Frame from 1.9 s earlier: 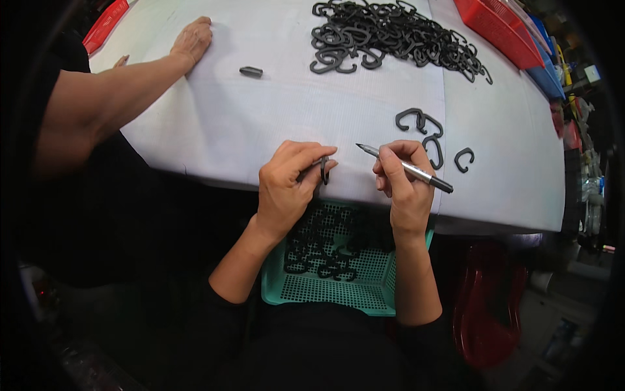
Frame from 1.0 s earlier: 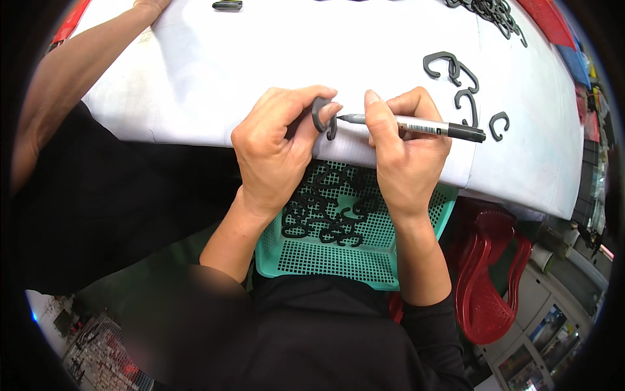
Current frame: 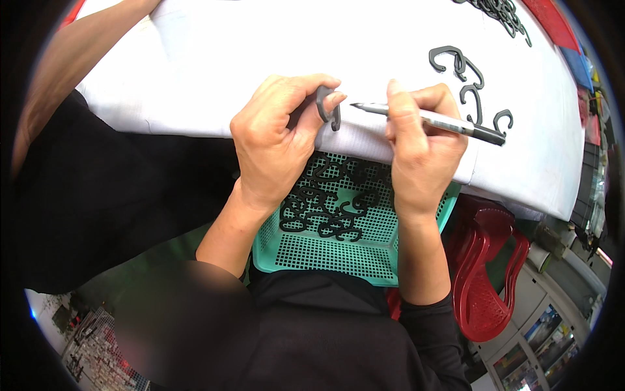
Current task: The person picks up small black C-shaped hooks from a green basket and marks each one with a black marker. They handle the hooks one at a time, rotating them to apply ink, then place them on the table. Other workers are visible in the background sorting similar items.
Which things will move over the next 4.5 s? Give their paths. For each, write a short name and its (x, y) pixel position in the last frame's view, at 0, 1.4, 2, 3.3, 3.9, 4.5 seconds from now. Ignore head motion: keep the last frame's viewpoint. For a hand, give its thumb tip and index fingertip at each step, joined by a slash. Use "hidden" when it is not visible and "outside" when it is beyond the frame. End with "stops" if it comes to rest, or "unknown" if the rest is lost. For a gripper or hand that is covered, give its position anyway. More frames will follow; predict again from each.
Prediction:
black and silver marker: (430, 120) (425, 119) (438, 118) (414, 126) (446, 134) (416, 116)
black C-shaped hook: (327, 108) (343, 84) (363, 90) (337, 80) (341, 86) (324, 111)
left hand: (328, 95)/(330, 79) (345, 90)/(346, 48) (327, 101)/(349, 64) (331, 89)/(319, 87) (322, 89)/(317, 74) (306, 103)/(323, 82)
right hand: (390, 88)/(402, 113) (375, 92)/(393, 105) (383, 78)/(393, 69) (362, 95)/(382, 111) (412, 97)/(423, 117) (364, 93)/(381, 108)

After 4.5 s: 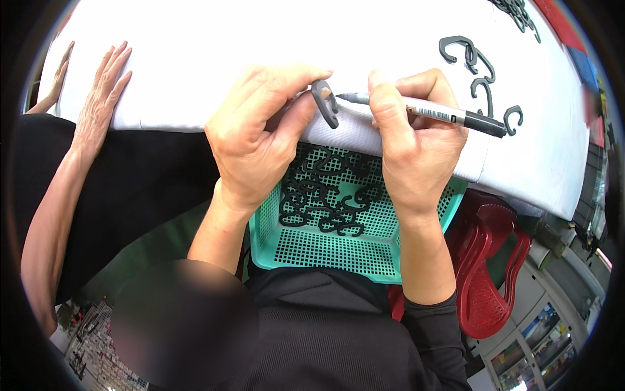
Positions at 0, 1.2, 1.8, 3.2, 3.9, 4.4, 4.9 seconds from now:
black and silver marker: (425, 109) (493, 136) (476, 142) (435, 120) (474, 146) (443, 131) (441, 130)
black C-shaped hook: (482, 96) (475, 96) (454, 105) (339, 100) (353, 93) (359, 77) (361, 77)
left hand: (305, 94)/(323, 71) (355, 156)/(387, 134) (437, 100)/(450, 85) (336, 92)/(339, 71) (340, 98)/(339, 88) (356, 85)/(340, 90) (357, 86)/(340, 93)
right hand: (369, 83)/(387, 100) (474, 113)/(493, 102) (457, 111)/(475, 101) (388, 90)/(403, 110) (452, 108)/(458, 133) (401, 94)/(412, 113) (397, 95)/(410, 113)

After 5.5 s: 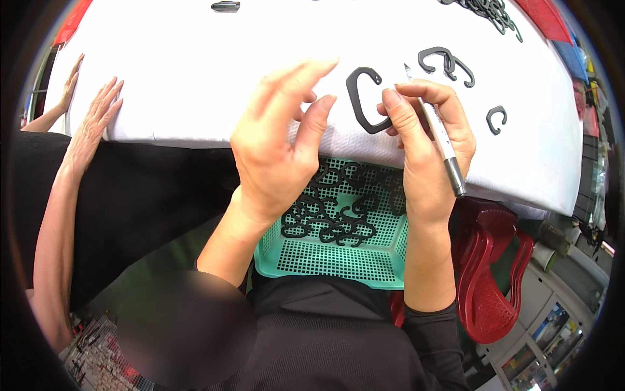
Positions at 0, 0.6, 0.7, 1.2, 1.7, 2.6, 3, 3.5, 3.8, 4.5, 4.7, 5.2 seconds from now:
black and silver marker: (436, 129) (439, 137) (428, 143) (414, 131) (418, 133) (416, 130) (414, 129) (543, 163) (513, 139) (440, 151) (437, 153) (434, 137)
black C-shaped hook: (367, 100) (342, 92) (341, 91) (342, 89) (344, 91) (331, 120) (332, 121) hidden hidden hidden hidden hidden
black C-shaped hook: (496, 119) (496, 119) (496, 119) (496, 119) (496, 119) (496, 119) (496, 119) (496, 119) (494, 119) (398, 113) (378, 113) (332, 119)
left hand: (332, 99)/(340, 79) (334, 97)/(329, 83) (333, 97)/(327, 84) (335, 94)/(330, 85) (335, 98)/(331, 85) (317, 108)/(334, 85) (319, 110)/(334, 87) (338, 181)/(383, 168) (347, 157)/(384, 142) (379, 120)/(384, 100) (365, 119)/(371, 96) (318, 113)/(327, 92)
right hand: (387, 93)/(396, 88) (408, 113)/(413, 117) (390, 114)/(403, 129) (375, 105)/(390, 123) (379, 108)/(397, 125) (373, 106)/(392, 123) (370, 105)/(389, 122) (535, 120)/(534, 117) (484, 125)/(506, 116) (399, 122)/(413, 110) (388, 118)/(405, 108) (406, 109)/(404, 103)

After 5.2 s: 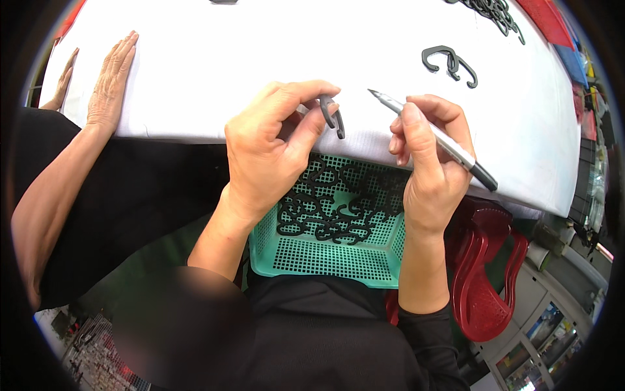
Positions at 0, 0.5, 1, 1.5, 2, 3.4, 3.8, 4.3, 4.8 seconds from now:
black and silver marker: (436, 136) (422, 132) (418, 132) (451, 142) (423, 136) (445, 130) (430, 145) (419, 141) (418, 140)
black C-shaped hook: (332, 115) (329, 120) (329, 120) (343, 102) (340, 91) (370, 105) (347, 95) stops
left hand: (317, 109)/(327, 89) (318, 114)/(332, 92) (318, 114)/(331, 93) (324, 110)/(333, 90) (330, 98)/(340, 58) (337, 106)/(354, 86) (336, 103)/(332, 88) (341, 106)/(335, 93) (342, 106)/(338, 90)
right hand: (409, 108)/(406, 101) (382, 105)/(396, 126) (376, 106)/(389, 127) (431, 109)/(438, 134) (386, 103)/(397, 122) (414, 92)/(407, 74) (392, 109)/(410, 132) (380, 106)/(398, 130) (380, 106)/(399, 129)

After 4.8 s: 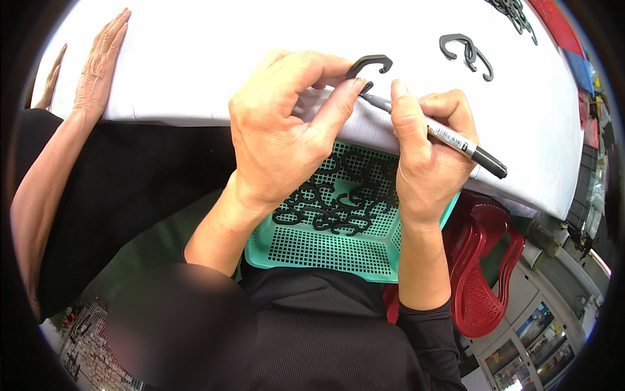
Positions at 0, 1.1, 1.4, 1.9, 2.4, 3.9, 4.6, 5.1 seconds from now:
black and silver marker: (436, 130) (440, 124) (444, 125) (504, 86) (497, 119) (431, 125) (447, 137) (435, 132)
black C-shaped hook: (368, 74) (342, 104) (342, 103) hidden hidden hidden hidden hidden
black C-shaped hook: (479, 62) (479, 62) (479, 62) (484, 62) (458, 97) (330, 99) (358, 70) (359, 71)
left hand: (353, 88)/(349, 69) (333, 95)/(350, 68) (321, 100)/(346, 73) (358, 178)/(396, 164) (410, 85)/(458, 60) (332, 92)/(331, 67) (349, 81)/(343, 56) (349, 81)/(345, 59)
right hand: (396, 90)/(416, 117) (390, 85)/(410, 113) (406, 90)/(421, 110) (484, 71)/(494, 58) (451, 90)/(474, 68) (392, 88)/(408, 117) (406, 95)/(424, 115) (386, 90)/(406, 115)

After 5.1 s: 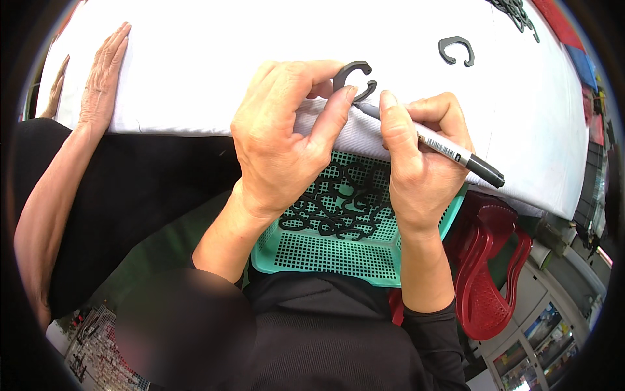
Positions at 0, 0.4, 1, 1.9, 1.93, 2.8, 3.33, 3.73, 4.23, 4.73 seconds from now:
black and silver marker: (432, 140) (461, 141) (482, 124) (434, 131) (434, 131) (442, 123) (434, 120) (504, 143) (472, 66) (489, 112)
black C-shaped hook: (354, 81) (353, 83) (374, 90) (357, 80) (357, 80) (336, 109) (336, 111) hidden hidden hidden
black C-shaped hook: (456, 51) (456, 51) (456, 51) (456, 51) (456, 51) (456, 51) (456, 51) (456, 51) (452, 51) (380, 63)
left hand: (345, 92)/(339, 71) (343, 94)/(332, 68) (343, 98)/(357, 77) (346, 95)/(339, 83) (346, 95)/(339, 83) (328, 98)/(338, 73) (324, 103)/(342, 77) (323, 150)/(361, 132) (354, 106)/(392, 83) (359, 75)/(369, 43)
right hand: (382, 99)/(403, 124) (424, 86)/(428, 82) (442, 81)/(435, 65) (387, 102)/(396, 111) (387, 102)/(396, 111) (393, 98)/(406, 112) (382, 95)/(394, 110) (484, 91)/(475, 77) (439, 61)/(467, 41) (460, 65)/(448, 41)

